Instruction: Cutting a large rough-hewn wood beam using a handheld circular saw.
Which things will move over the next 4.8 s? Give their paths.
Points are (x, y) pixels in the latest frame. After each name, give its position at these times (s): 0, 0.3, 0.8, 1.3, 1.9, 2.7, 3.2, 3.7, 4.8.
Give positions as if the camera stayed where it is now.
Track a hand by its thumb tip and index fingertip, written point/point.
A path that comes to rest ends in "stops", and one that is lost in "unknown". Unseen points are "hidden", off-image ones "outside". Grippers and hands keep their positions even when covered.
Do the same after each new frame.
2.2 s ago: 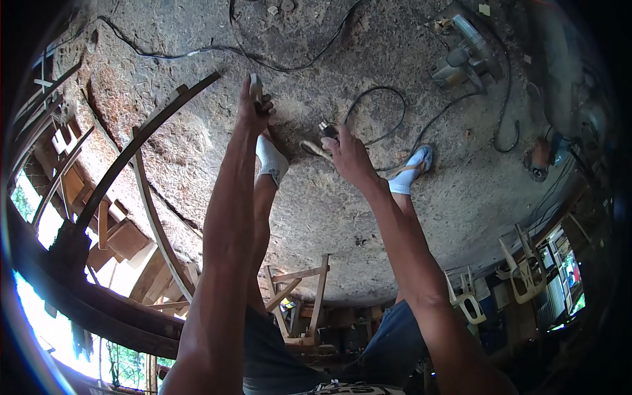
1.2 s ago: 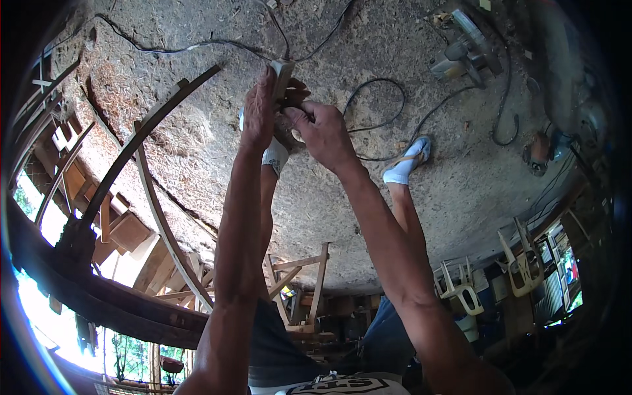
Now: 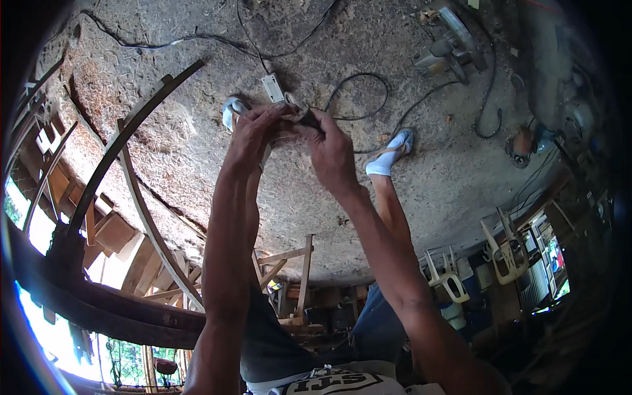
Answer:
black power plug with cord: (307, 118) (297, 125) (289, 117) (310, 117) (314, 127) (315, 134) (304, 131) (302, 158) (272, 108)
left hand: (273, 104)/(290, 108) (277, 112)/(297, 109) (274, 106)/(286, 105) (299, 126)/(296, 113) (310, 134)/(306, 129) (321, 134)/(316, 125) (318, 137)/(307, 128) (266, 105)/(257, 115) (245, 91)/(271, 82)
right hand: (306, 129)/(311, 113) (300, 138)/(300, 121) (288, 133)/(298, 111) (314, 130)/(316, 109) (324, 141)/(323, 121) (324, 119)/(315, 129) (313, 121)/(307, 126) (304, 157)/(308, 160) (271, 117)/(277, 112)

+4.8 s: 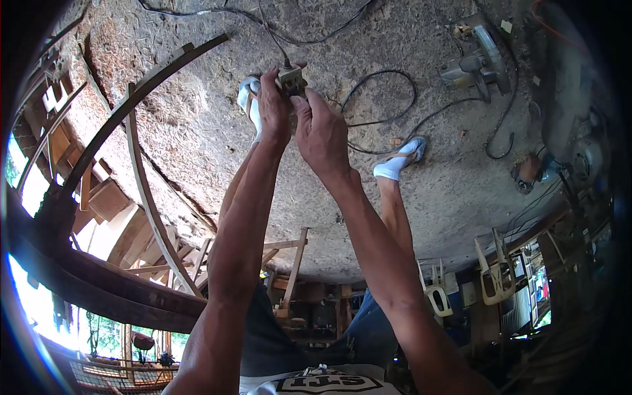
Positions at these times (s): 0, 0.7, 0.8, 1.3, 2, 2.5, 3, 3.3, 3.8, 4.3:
beige extension socket block: (290, 79) (289, 76) (298, 79) (294, 78) (285, 81) (307, 45) (292, 56) stops
black power plug with cord: (297, 92) (294, 88) (303, 93) (303, 91) (283, 92) (294, 70) (303, 55) (303, 55) (303, 55) hidden
handheld circular saw: (476, 64) (476, 64) (476, 64) (476, 64) (476, 64) (476, 64) (476, 64) (481, 62) (492, 202) outside
left hand: (272, 69)/(299, 66) (272, 69)/(289, 62) (282, 71)/(300, 67) (283, 74)/(279, 66) (282, 88)/(277, 74) (312, 81)/(308, 78) (336, 97)/(330, 96) (350, 128)/(337, 123) (272, 235)/(270, 222) (130, 330)/(122, 321)
right hand: (296, 101)/(302, 96) (298, 99)/(306, 102) (303, 101)/(310, 104) (300, 105)/(308, 99) (287, 88)/(297, 94) (304, 48)/(310, 50) (474, 96)/(494, 85) (467, 74)/(480, 63) (502, 190)/(499, 146) outside/(550, 344)

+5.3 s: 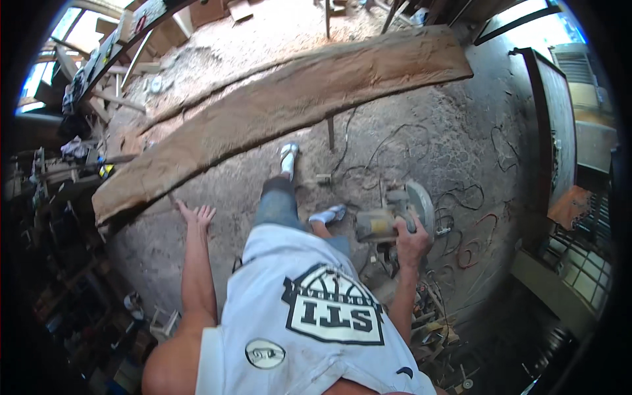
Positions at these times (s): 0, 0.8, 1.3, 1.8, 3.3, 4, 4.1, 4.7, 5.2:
handheld circular saw: (397, 217) (378, 181) (357, 136) (385, 116) (418, 189) (422, 180) (423, 177) (414, 157) (404, 157)
long rough-hewn wood slab: (281, 104) (262, 124) (288, 112) (310, 113) (291, 29) (336, 51) (336, 49) (372, 74) (356, 76)
left hand: (178, 200)/(196, 206) (169, 182)/(149, 185) (187, 140)/(178, 142) (316, 66)/(307, 67) (360, 15)/(359, 17) (338, 19)/(338, 23) (336, 17)/(338, 21) (374, 43)/(374, 52) (401, 33)/(407, 38)
right hand: (401, 221)/(409, 214) (397, 195)/(400, 189) (387, 181)/(392, 176) (380, 180)/(389, 179) (368, 200)/(376, 199) (365, 202)/(371, 201) (366, 200)/(372, 199) (356, 195)/(363, 196) (353, 201)/(362, 199)

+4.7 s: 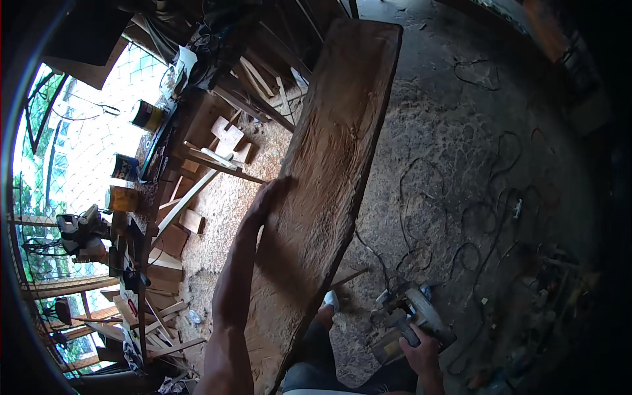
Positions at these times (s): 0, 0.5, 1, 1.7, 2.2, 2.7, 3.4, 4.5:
handheld circular saw: (412, 323) (410, 325) (407, 328) (407, 316) (405, 316) (421, 330) (445, 329) (310, 329)
long rough-hewn wood slab: (321, 183) (316, 195) (302, 191) (306, 185) (303, 189) (322, 177) (305, 216) (296, 320)
left hand: (278, 182)/(290, 182) (284, 138)/(297, 131) (290, 114)/(300, 111) (296, 111)/(307, 108) (297, 114)/(306, 109) (253, 249)/(242, 237) (234, 319)/(230, 316) (243, 319)/(251, 326)
right hand: (401, 342)/(412, 328) (405, 342)/(414, 326) (400, 340)/(409, 328) (400, 329)/(409, 318) (399, 331)/(408, 320) (407, 341)/(418, 324) (440, 336)/(450, 319) (315, 343)/(306, 317)

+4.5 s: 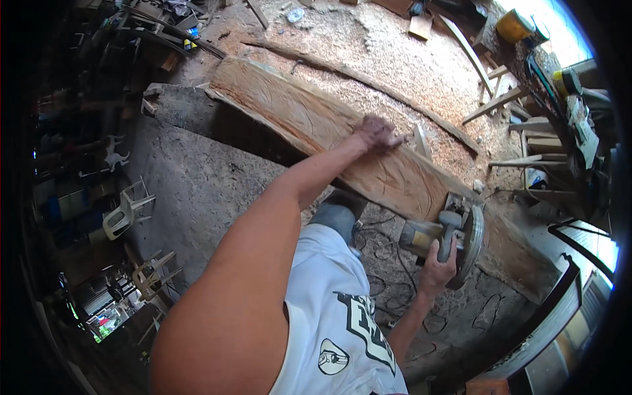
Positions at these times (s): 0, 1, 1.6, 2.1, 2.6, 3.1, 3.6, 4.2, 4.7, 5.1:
handheld circular saw: (448, 238) (448, 221) (444, 223) (444, 231) (446, 217) (441, 207) (460, 278) (431, 327) (423, 322) (421, 325)
long rough-hewn wood slab: (393, 178) (469, 205) (469, 214) (484, 219) (484, 219) (484, 219) (484, 219) (496, 216) (497, 220) (497, 231)
left hand: (406, 138)/(387, 134) (389, 126)/(390, 120) (395, 118)/(401, 106) (410, 128)/(424, 120) (397, 111)/(407, 102) (405, 129)/(408, 114) (414, 151)/(404, 122) (512, 193)/(504, 194) (514, 199)/(506, 199) (523, 217)/(517, 217)
right hand: (438, 242)/(455, 234) (423, 211)/(444, 210) (428, 191)/(445, 190) (444, 215)/(442, 217) (427, 186)/(457, 199) (416, 191)/(441, 181) (449, 278)/(458, 267) (428, 328)/(429, 328) (421, 327)/(421, 326) (419, 327)/(420, 326)

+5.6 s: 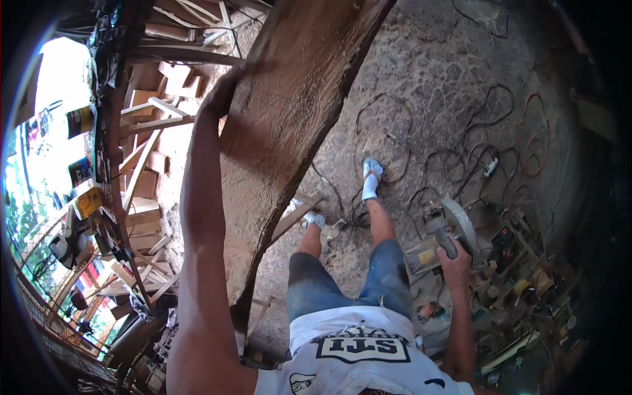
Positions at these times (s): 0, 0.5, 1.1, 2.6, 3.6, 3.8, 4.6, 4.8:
handheld circular saw: (441, 237) (443, 233) (443, 229) (306, 175) (379, 159) (369, 153) (375, 143) (366, 153)
long rough-hewn wood slab: (281, 117) (285, 106) (288, 101) (305, 120) stops
left hand: (242, 65)/(256, 63) (242, 67)/(258, 63) (251, 53)/(273, 49) (237, 208)/(214, 211) (279, 105)/(230, 98) (295, 119)/(231, 100) (310, 121)/(238, 91) (304, 120)/(236, 92)
right hand: (444, 248)/(450, 236) (445, 242)/(451, 230) (447, 243)/(453, 229) (312, 200)/(305, 158) (385, 200)/(389, 160) (373, 196)/(375, 155) (387, 176)/(390, 138) (378, 182)/(382, 146)

